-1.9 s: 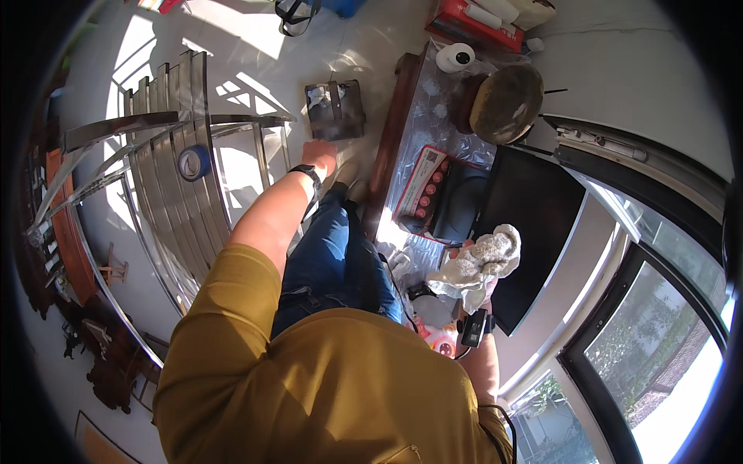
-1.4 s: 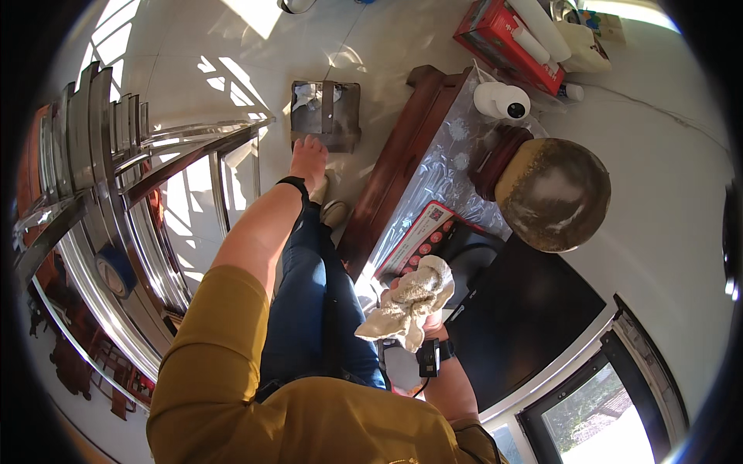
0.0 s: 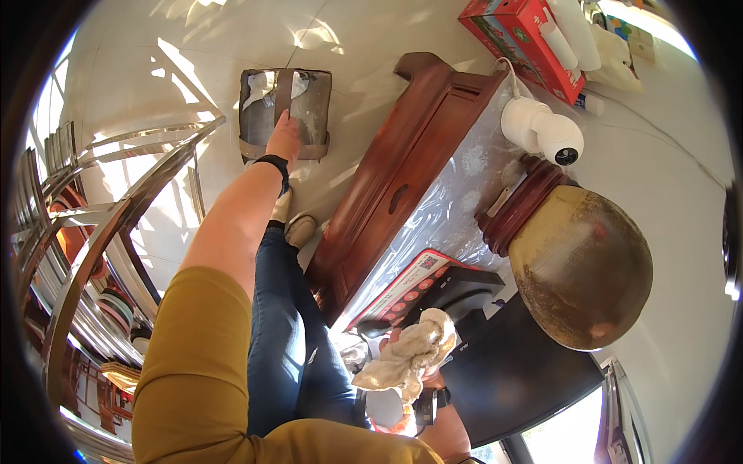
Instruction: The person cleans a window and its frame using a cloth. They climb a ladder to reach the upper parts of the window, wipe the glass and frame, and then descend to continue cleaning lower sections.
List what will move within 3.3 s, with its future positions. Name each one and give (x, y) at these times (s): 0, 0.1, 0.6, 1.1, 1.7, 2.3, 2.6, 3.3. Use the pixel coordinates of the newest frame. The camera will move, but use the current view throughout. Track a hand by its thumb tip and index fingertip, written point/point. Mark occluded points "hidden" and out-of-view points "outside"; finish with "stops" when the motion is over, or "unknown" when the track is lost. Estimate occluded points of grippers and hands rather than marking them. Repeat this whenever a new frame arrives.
metal dustpan with strap handle: (284, 113) (282, 114) (270, 114) (276, 184) (399, 419) outside outside outside
off-white cleaning cloth: (409, 354) (411, 358) (413, 388) (410, 445) outside outside outside outside
left hand: (287, 149)/(286, 144) (283, 147)/(283, 142) (270, 138)/(266, 138) (231, 244)/(240, 184) outside outside outside outside
right hand: (438, 338)/(409, 335) (440, 340)/(412, 336) (435, 406)/(418, 354) (424, 447)/(412, 434) outside outside outside outside

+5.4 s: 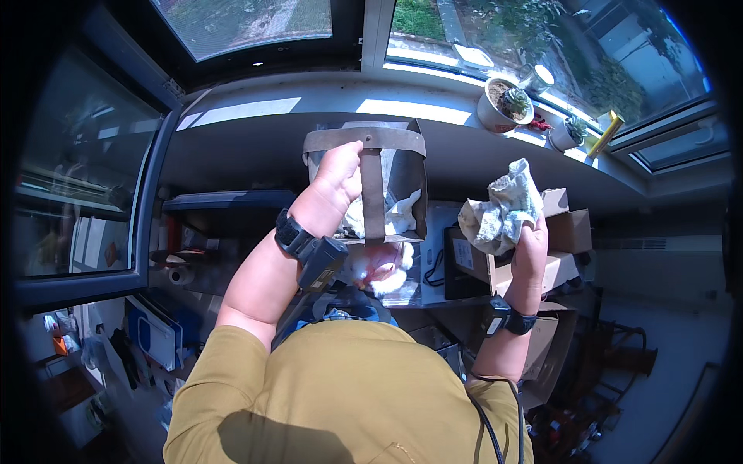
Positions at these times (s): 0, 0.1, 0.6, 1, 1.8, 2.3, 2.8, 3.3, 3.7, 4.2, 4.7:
metal dustpan with strap handle: (369, 180) (368, 181) (363, 173) (355, 165) (355, 169) (342, 165) (345, 178) (350, 183) (347, 186) (330, 165) (337, 178)
off-white cleaning cloth: (502, 211) (480, 155) (451, 103) (402, 97) (381, 110) (323, 71) (201, 106) (207, 110) (205, 111) (217, 95) (208, 112)
left hand: (360, 140)/(372, 139) (365, 143)/(376, 141) (359, 135)/(369, 136) (356, 131)/(363, 133) (361, 137)/(368, 137) (374, 137)/(381, 140) (390, 151)/(402, 153) (387, 186)/(401, 188) (386, 184)/(399, 187) (361, 127)/(379, 125) (367, 151)/(387, 149)
right hand: (523, 222)/(526, 198) (490, 157)/(494, 141) (450, 98)/(455, 101) (404, 98)/(405, 97) (391, 104)/(382, 101) (334, 66)/(319, 58) (204, 116)/(202, 113) (211, 128)/(199, 121) (199, 135)/(190, 129) (216, 109)/(215, 107) (196, 139)/(191, 136)

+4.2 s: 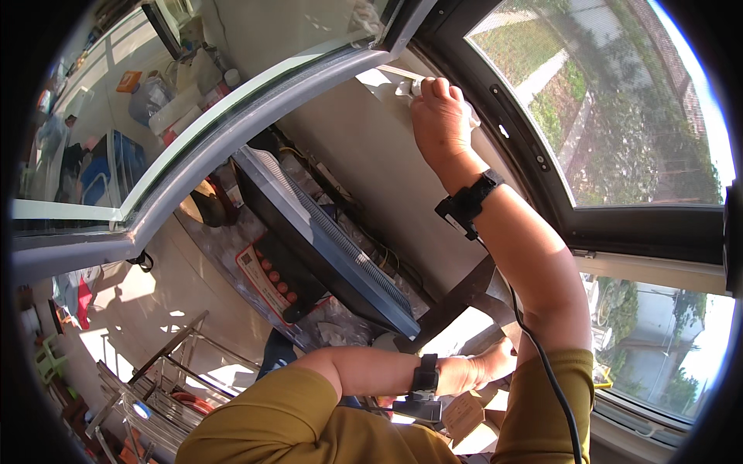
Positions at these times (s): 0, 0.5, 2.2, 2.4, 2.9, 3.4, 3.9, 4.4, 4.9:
metal dustpan with strap handle: (470, 322) (458, 329) (468, 332) (474, 336) (473, 337) (479, 337) (485, 341) (492, 341) (482, 337)
off-white cleaning cloth: (441, 102) (411, 103) (465, 167) (473, 176) (477, 191) (494, 218) (533, 256) (511, 228) (525, 264)
left hand: (535, 350)/(537, 346) (514, 358)/(515, 353) (482, 374)/(483, 363) (494, 369)/(494, 357) (518, 353)/(522, 334) (516, 350)/(512, 344) (516, 354)/(513, 352) (517, 356)/(513, 350) (504, 349)/(514, 335)
right hand: (423, 113)/(423, 108) (362, 112)/(360, 99) (423, 135)/(440, 126) (441, 156)/(452, 140) (471, 206)/(480, 182) (509, 218)/(493, 204) (544, 253)/(529, 235) (527, 226)/(510, 212) (538, 271)/(527, 252)

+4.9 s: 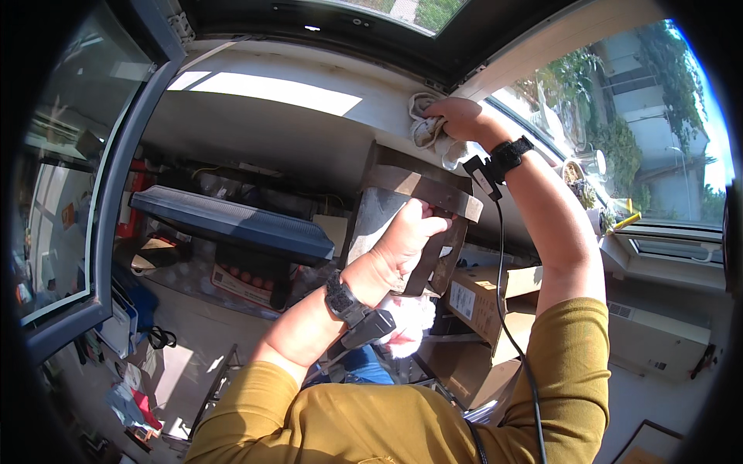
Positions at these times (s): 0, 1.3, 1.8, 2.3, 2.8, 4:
metal dustpan with strap handle: (412, 220) (406, 224) (409, 223) (413, 224) (412, 224) (414, 239)
off-white cleaning cloth: (434, 125) (461, 141) (471, 138) (467, 122) (463, 126) (480, 150)
right hand: (453, 123)/(428, 113) (466, 138)/(449, 125) (477, 130)/(466, 117) (476, 118)/(462, 104) (469, 121)/(456, 108) (501, 140)/(500, 121)

